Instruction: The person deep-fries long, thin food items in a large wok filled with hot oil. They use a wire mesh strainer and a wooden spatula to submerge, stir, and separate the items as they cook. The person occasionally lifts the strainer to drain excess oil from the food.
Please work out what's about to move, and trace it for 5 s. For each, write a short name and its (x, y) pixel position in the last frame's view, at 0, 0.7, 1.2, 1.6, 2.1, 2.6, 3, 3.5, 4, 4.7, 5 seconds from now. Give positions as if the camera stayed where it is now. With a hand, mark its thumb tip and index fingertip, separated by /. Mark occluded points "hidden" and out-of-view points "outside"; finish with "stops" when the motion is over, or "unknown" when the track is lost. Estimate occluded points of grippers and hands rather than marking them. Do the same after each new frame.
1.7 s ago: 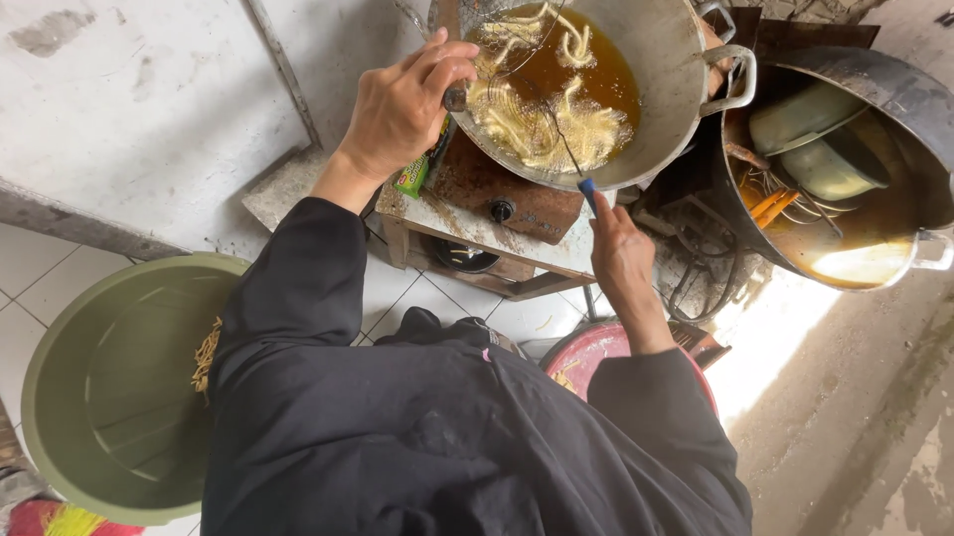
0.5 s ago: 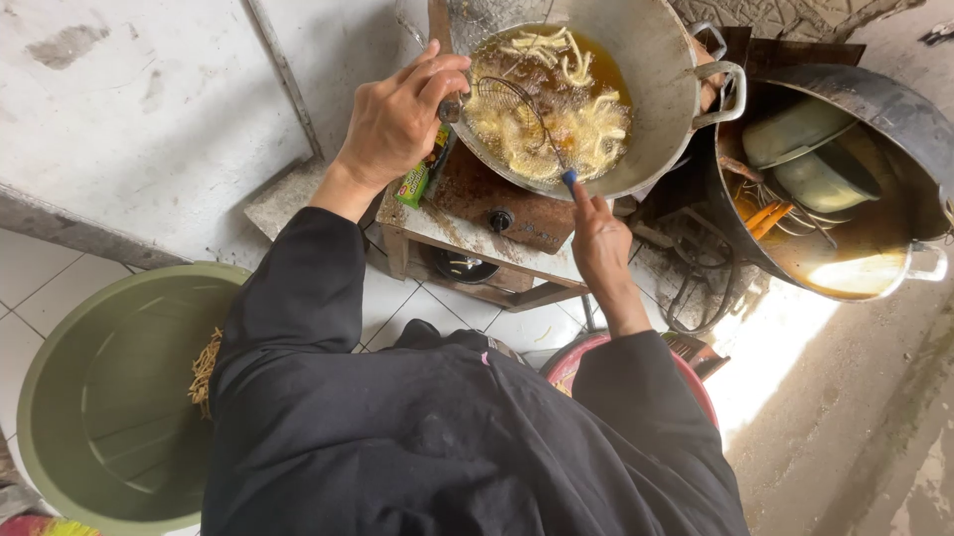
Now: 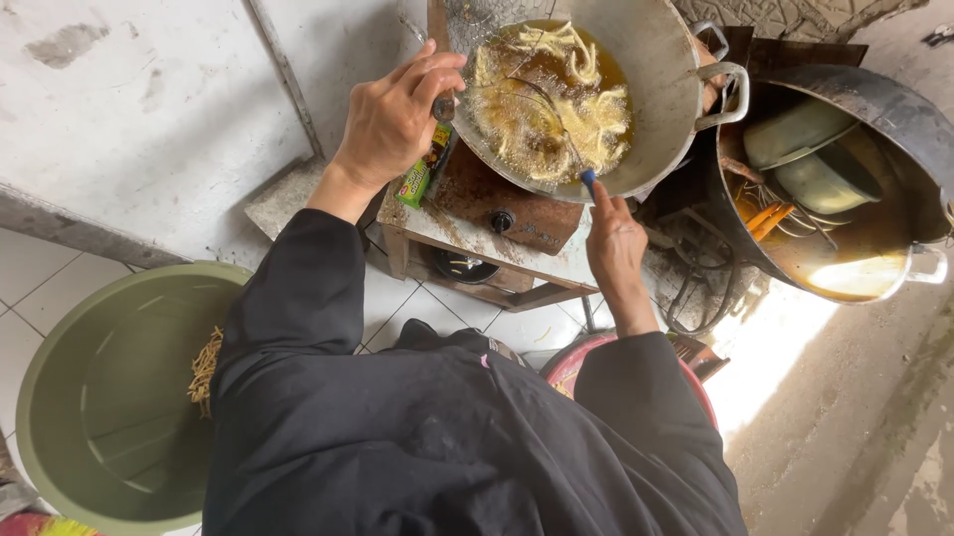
small blue-handled wire skimmer: (563, 131) (644, 118) (622, 119) (610, 130) (585, 132) (581, 130) (574, 125) (581, 131) (574, 136) (572, 132) (562, 142)
batch of pale dough strips: (555, 107) (559, 108) (553, 106) (547, 107) (540, 100) (543, 98) (548, 92) stops
right hand: (603, 206)/(601, 181) (665, 203)/(672, 176) (655, 179)/(655, 165) (654, 211)/(659, 181) (640, 215)/(640, 184) (631, 201)/(628, 172) (620, 189)/(615, 169) (623, 201)/(625, 187) (621, 213)/(624, 186) (615, 206)/(618, 176) (611, 218)/(610, 191)

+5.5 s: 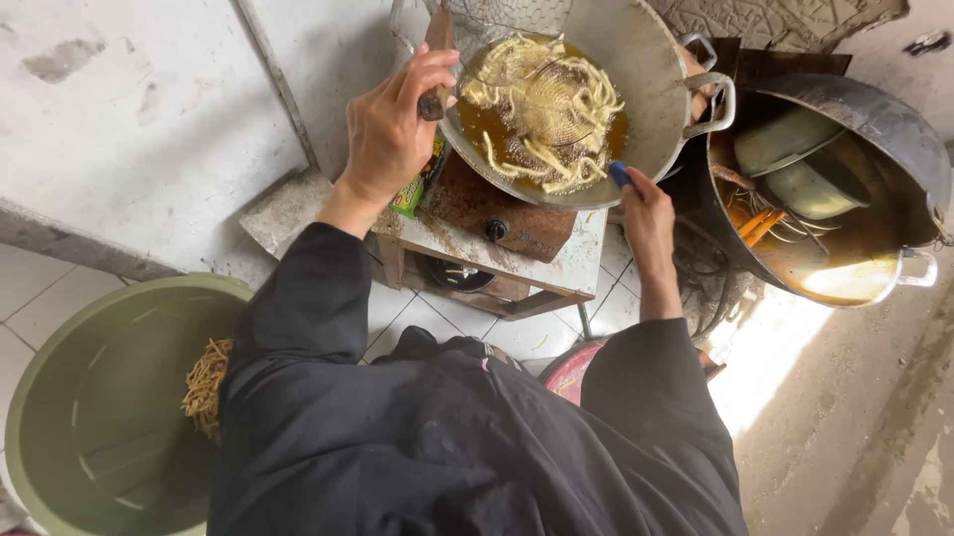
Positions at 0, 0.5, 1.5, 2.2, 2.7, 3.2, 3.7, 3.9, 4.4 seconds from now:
small blue-handled wire skimmer: (587, 143) (566, 108) (622, 104) (584, 143) (562, 135) (552, 156) (539, 146) (552, 131) (613, 83)
large wooden-handled mesh strainer: (453, 18) (498, 46) (451, 51) (457, 40) (461, 45) (456, 42) (455, 43) (448, 34) (447, 14)
batch of pale dough strips: (547, 107) (548, 116) (540, 115) (528, 111) (516, 116) (516, 114) stops
left hand: (447, 86)/(443, 80) (451, 143)/(440, 135) (441, 190)/(442, 168) (456, 174)/(436, 126) (443, 203)/(431, 136) (445, 213)/(429, 140) (445, 215)/(426, 144) (442, 207)/(423, 138) (445, 181)/(426, 117)
right hand: (626, 187)/(626, 168) (610, 168)/(606, 149) (630, 182)/(641, 158) (618, 176)/(623, 168) (591, 228)/(594, 198) (589, 245)/(587, 219) (566, 222)/(568, 197) (584, 217)/(585, 189) (641, 163)/(647, 140)

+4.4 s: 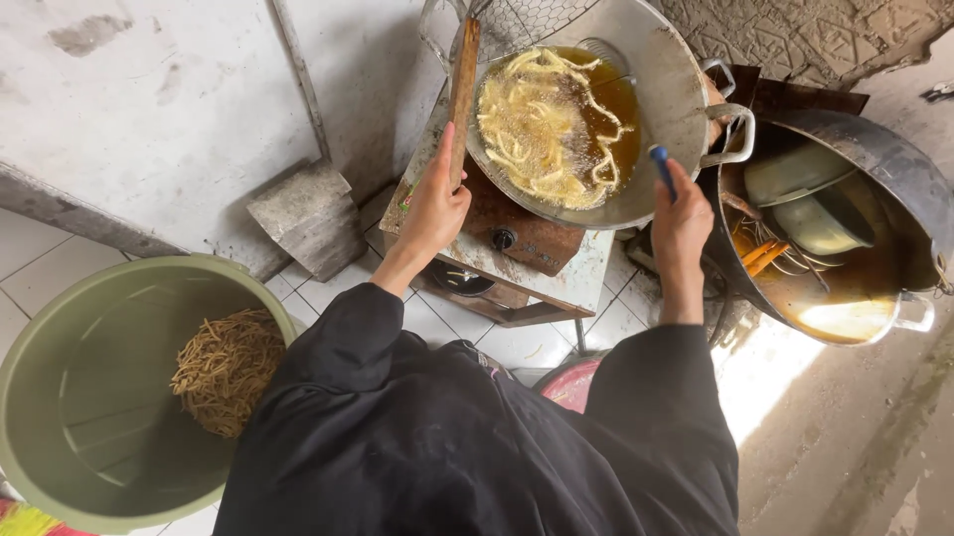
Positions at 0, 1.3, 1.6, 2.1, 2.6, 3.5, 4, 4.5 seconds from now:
small blue-handled wire skimmer: (635, 104) (582, 141) (580, 168) (593, 165) (578, 160) (589, 161) (585, 157) (578, 160)
large wooden-handled mesh strainer: (479, 22) (479, 31) (492, 51) (495, 67) (506, 77) (506, 85) (508, 95) (513, 96)
batch of pale dough strips: (546, 127) (540, 139) (551, 142) (553, 146) (559, 150) (557, 152) (558, 154) (566, 159)
left hand: (460, 189)/(448, 123) (460, 184)/(447, 119) (457, 207)/(447, 142) (457, 230)/(450, 166) (458, 236)/(456, 172) (447, 239)/(451, 165) (450, 239)/(455, 170) (455, 244)/(463, 174)
right hand: (656, 186)/(664, 164) (628, 215)/(631, 190) (623, 261)/(624, 236) (638, 250)/(635, 226) (618, 240)/(616, 211) (647, 241)/(643, 215) (641, 236)/(636, 210) (620, 232)/(617, 207)

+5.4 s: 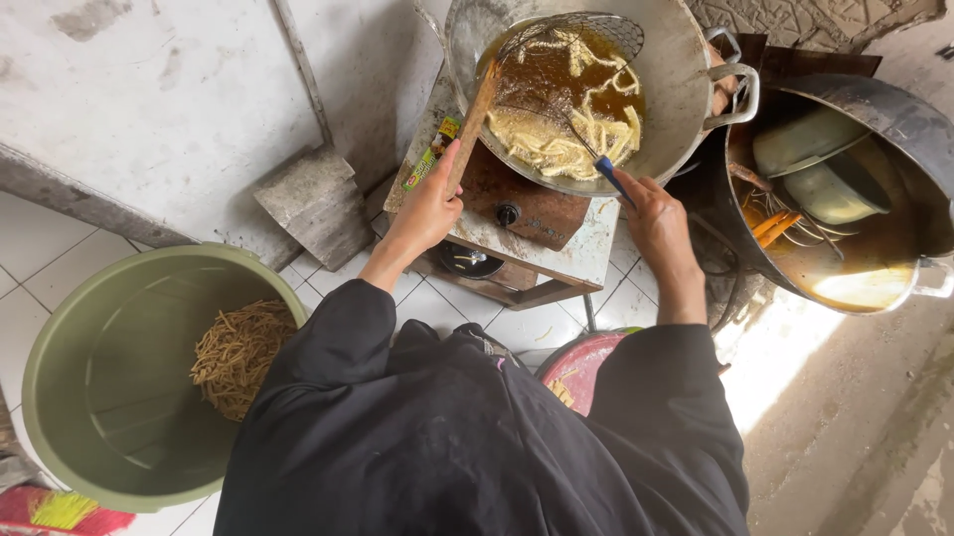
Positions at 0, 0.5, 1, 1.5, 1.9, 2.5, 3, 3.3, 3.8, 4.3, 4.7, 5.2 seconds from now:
small blue-handled wire skimmer: (572, 130) (584, 137) (616, 119) (576, 121) (580, 110) (585, 108) (595, 107) (570, 123) (611, 113) (594, 108) stops
large wooden-handled mesh strainer: (501, 57) (497, 52) (495, 31) (489, 40) (491, 31) (496, 29) (480, 23) (482, 27) (477, 25) (473, 28) (460, 23) (461, 28)
batch of pale dough strips: (566, 119) (565, 118) (569, 110) (563, 110) (566, 107) (567, 109) (563, 106) (564, 104) (568, 107) (570, 99) stops
left hand: (455, 202)/(458, 135) (450, 202)/(453, 138) (451, 196)/(450, 129) (449, 195)/(449, 130) (452, 192)/(451, 123) (455, 189)/(454, 121) (447, 186)/(442, 113) (450, 193)/(445, 127) (450, 194)/(441, 130) (454, 198)/(440, 134) stops
right hand: (617, 201)/(613, 175) (642, 210)/(635, 186) (667, 203)/(668, 175) (628, 194)/(623, 170) (612, 176)/(610, 153) (627, 182)/(626, 156) (647, 185)/(646, 157) (627, 201)/(627, 172) (632, 195)/(639, 172) (617, 188)/(626, 167) (616, 183)/(625, 161) (611, 193)/(623, 171)

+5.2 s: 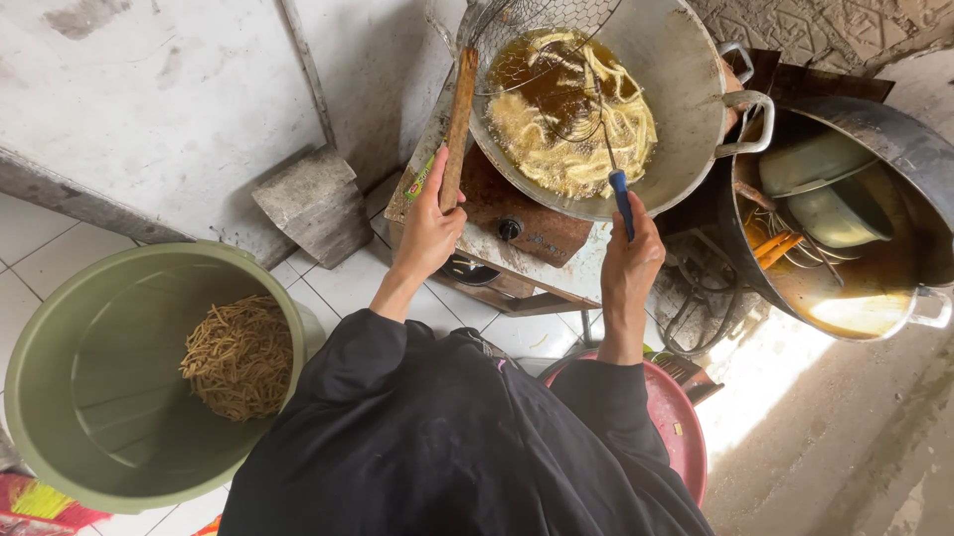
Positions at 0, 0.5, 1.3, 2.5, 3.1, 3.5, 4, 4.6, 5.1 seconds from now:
small blue-handled wire skimmer: (604, 127) (606, 138) (606, 141) (628, 144) (601, 142) (599, 150) (587, 138) (582, 149) (581, 157)
large wooden-handled mesh strainer: (477, 43) (486, 53) (481, 46) (499, 55) (473, 45) stops
left hand: (455, 216)/(442, 149) (463, 221)/(449, 157) (460, 219)/(446, 154) (469, 225)/(459, 161) (454, 222)/(438, 154) stops
right hand: (619, 218)/(632, 196) (619, 226)/(630, 204) (611, 227)/(623, 207) (631, 225)/(646, 206) (632, 205)/(637, 193) (622, 220)/(630, 200) (607, 204)/(612, 192) (613, 221)/(617, 206) (615, 223)/(616, 211)

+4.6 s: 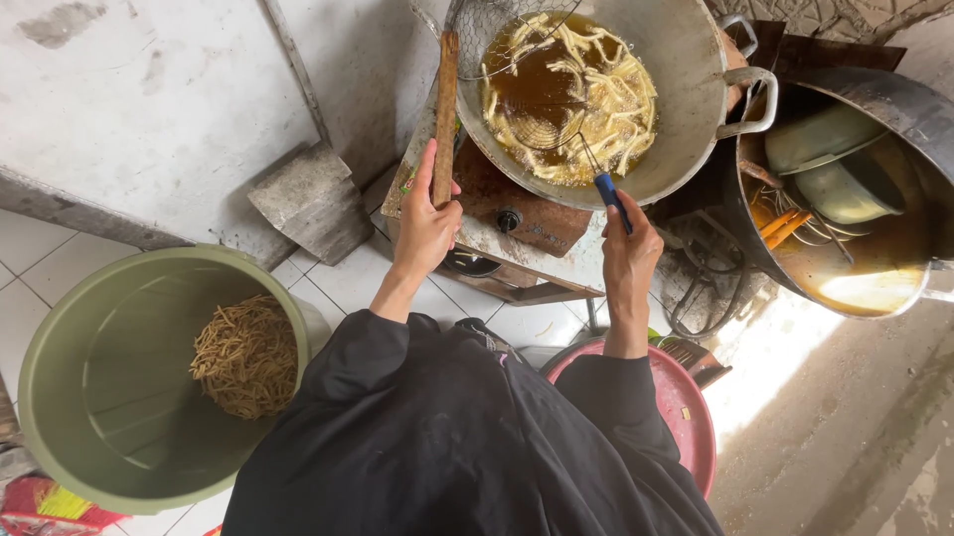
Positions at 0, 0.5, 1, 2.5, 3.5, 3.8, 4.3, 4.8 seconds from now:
small blue-handled wire skimmer: (580, 137) (579, 146) (573, 154) (634, 139) (618, 140) (593, 141) (575, 165) (570, 146)
large wooden-handled mesh strainer: (458, 31) (457, 33) (458, 37) (476, 52) (487, 60) (476, 57) (472, 42) (469, 39)
batch of pale dough strips: (581, 101) (574, 101) (574, 101) (591, 106) (575, 105) (568, 108) (553, 89) (546, 88)
left hand: (452, 209)/(431, 144) (451, 211)/(430, 146) (451, 216)/(430, 150) (474, 228)/(449, 163) (486, 226)/(462, 165) (476, 223)/(453, 161) (461, 217)/(444, 150) (447, 215)/(434, 147)
right hand: (614, 210)/(618, 195) (616, 213)/(617, 200) (619, 216)/(617, 205) (654, 207)/(661, 187) (633, 205)/(638, 186) (612, 242)/(617, 214) (612, 263)/(616, 240) (600, 240)/(602, 214)

